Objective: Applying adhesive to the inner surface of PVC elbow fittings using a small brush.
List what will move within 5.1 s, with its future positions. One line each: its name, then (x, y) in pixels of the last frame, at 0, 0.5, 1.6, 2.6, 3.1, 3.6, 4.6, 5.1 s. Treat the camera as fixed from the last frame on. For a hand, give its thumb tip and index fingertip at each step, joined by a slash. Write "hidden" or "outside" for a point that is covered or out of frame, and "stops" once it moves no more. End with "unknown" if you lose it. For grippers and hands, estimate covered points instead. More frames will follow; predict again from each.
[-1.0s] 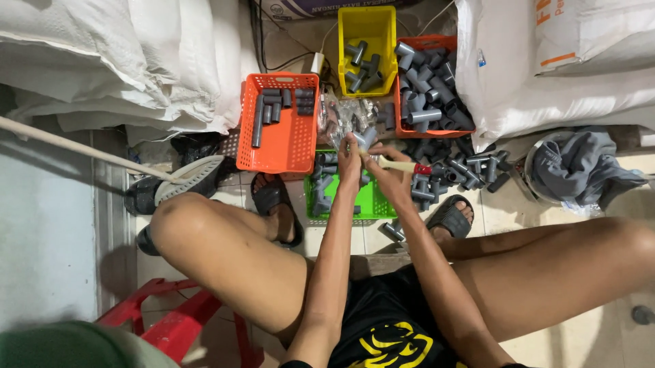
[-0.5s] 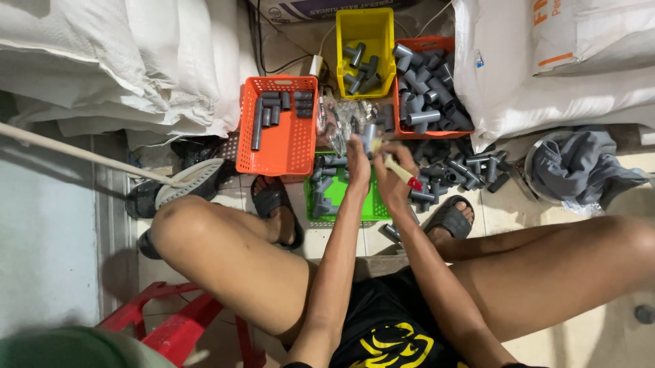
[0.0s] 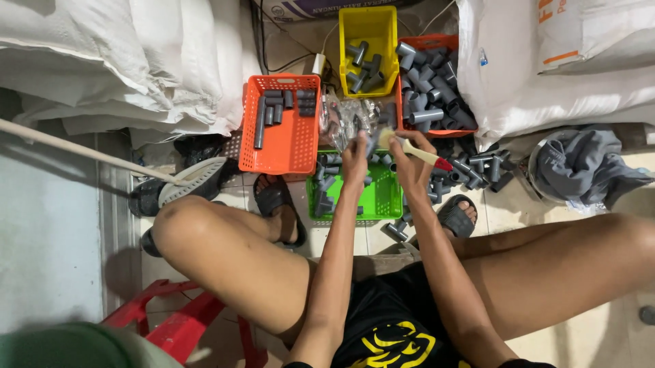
small cream brush with red handle tip: (413, 150) (403, 159) (412, 152) (411, 152) (414, 153) (419, 154) (432, 145) (386, 169)
gray PVC tee fitting: (370, 140) (374, 134) (359, 140) (368, 140) (363, 149) (357, 131) (374, 135) (367, 137)
left hand: (362, 135)/(365, 138) (368, 138)/(364, 138) (345, 137)/(349, 136) (365, 141)/(368, 140) (351, 141)/(356, 154) (340, 128)/(342, 137) (381, 133)/(378, 130) (378, 126)/(372, 122)
right hand: (391, 140)/(393, 134) (370, 157)/(374, 149) (381, 150)/(383, 141) (381, 144)/(384, 134) (380, 153)/(382, 143) (393, 136)/(399, 130) (397, 139)/(404, 131) (379, 156)/(373, 151)

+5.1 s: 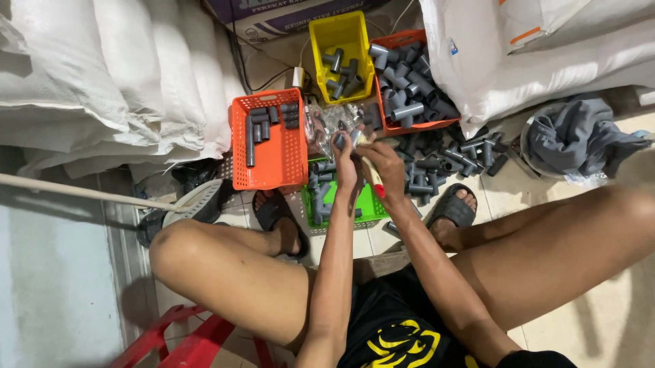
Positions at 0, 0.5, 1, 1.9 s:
small cream brush with red handle tip: (369, 169) (377, 158) stops
gray PVC tee fitting: (346, 141) (353, 158) (355, 167) (339, 163)
left hand: (355, 129)/(350, 125) (348, 134)/(341, 143) (343, 147)/(350, 150) (343, 149)/(341, 154)
right hand: (361, 158)/(355, 153) (362, 151)/(359, 145) (359, 158)/(357, 150) (357, 172)/(356, 165)

